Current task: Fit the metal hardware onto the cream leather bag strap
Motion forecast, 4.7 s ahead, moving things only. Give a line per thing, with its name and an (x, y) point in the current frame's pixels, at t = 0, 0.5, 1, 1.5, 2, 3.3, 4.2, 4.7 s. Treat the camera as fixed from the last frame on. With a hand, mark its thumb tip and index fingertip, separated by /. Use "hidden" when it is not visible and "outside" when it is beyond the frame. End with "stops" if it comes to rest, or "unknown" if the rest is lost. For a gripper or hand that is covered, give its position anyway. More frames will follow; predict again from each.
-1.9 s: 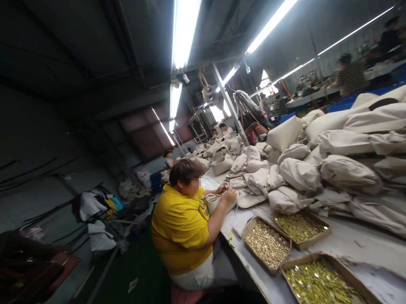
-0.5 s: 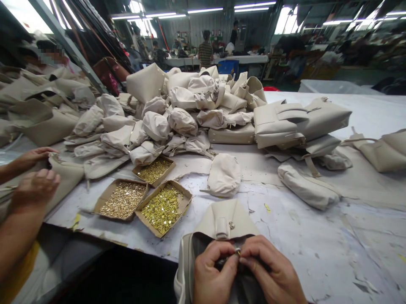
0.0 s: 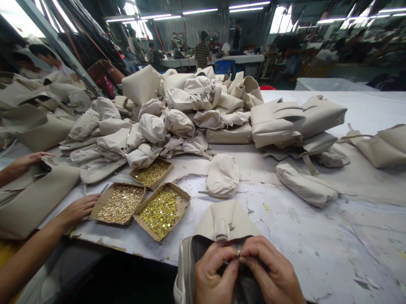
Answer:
cream leather bag with strap and gold hardware: (223, 252) (219, 253) (229, 253) (240, 256) (240, 264) (239, 257) (244, 247) (240, 246)
left hand: (235, 259)/(240, 258) (194, 246)/(198, 242) (205, 242)/(203, 220) (206, 240)/(213, 220) (207, 232)/(211, 220) (215, 235)/(219, 209) (229, 215)/(241, 205) (237, 204)/(237, 205)
right hand: (246, 254)/(244, 263) (254, 246)/(249, 246) (254, 232)/(249, 237) (263, 219)/(260, 224) (263, 227)/(260, 230) (258, 234)/(257, 239) (261, 225)/(257, 227) (249, 217)/(246, 222)

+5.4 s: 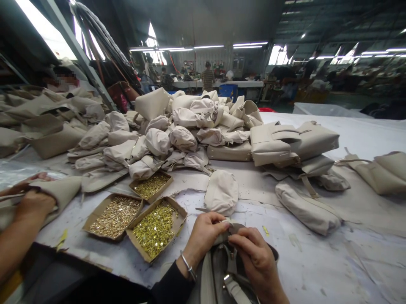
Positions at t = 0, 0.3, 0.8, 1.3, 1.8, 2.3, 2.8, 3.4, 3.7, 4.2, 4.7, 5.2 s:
left hand: (229, 225)/(228, 225) (230, 227)/(230, 226) (230, 226)/(231, 225) (230, 225)/(231, 224) (230, 226)/(231, 224) (230, 226)/(231, 225) (230, 226)/(231, 224) (232, 224)/(228, 222) (232, 232)/(227, 223) (228, 224)/(230, 220) (228, 230)/(227, 221) (225, 230)/(225, 216)
right hand: (237, 242)/(229, 241) (238, 240)/(230, 238) (237, 239)/(231, 238) (238, 240)/(231, 238) (238, 239)/(231, 238) (236, 238)/(231, 239) (235, 235)/(233, 238) (233, 231)/(238, 252) (234, 233)/(237, 252) (234, 231)/(237, 243) (236, 229)/(239, 243) (236, 227)/(239, 240)

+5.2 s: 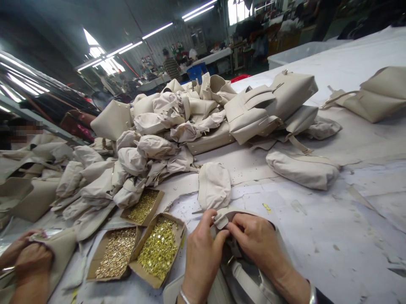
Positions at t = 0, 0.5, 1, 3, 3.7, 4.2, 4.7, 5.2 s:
cream leather bag with strap and gold hardware: (236, 269) (239, 268) (244, 271) (227, 246) (241, 264) (243, 266) (241, 260) (241, 269)
left hand: (220, 230)/(217, 215) (216, 221)/(216, 219) (216, 232)/(217, 230) (212, 217)/(219, 224) (221, 235)/(213, 242) (215, 234)/(214, 234) (210, 233)/(210, 237) (218, 237)/(215, 225)
right hand: (231, 222)/(237, 235) (229, 224)/(223, 220) (230, 223)/(224, 219) (222, 224)/(223, 218) (223, 230)/(223, 220) (223, 231)/(223, 222) (222, 232)/(222, 224) (224, 232)/(222, 227)

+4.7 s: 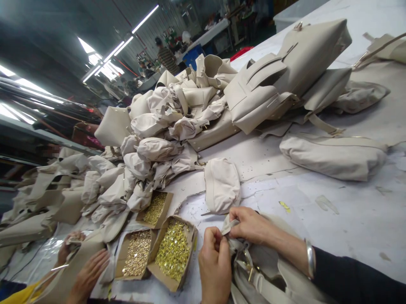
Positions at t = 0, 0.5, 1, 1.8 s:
cream leather bag with strap and gold hardware: (257, 270) (257, 282) (262, 289) (261, 288)
left hand: (219, 239)/(221, 243) (228, 246)/(225, 231) (225, 249)/(227, 232) (229, 247)/(228, 232)
right hand: (234, 237)/(232, 228) (235, 238)/(232, 234) (233, 238)/(230, 237) (231, 243)/(236, 237)

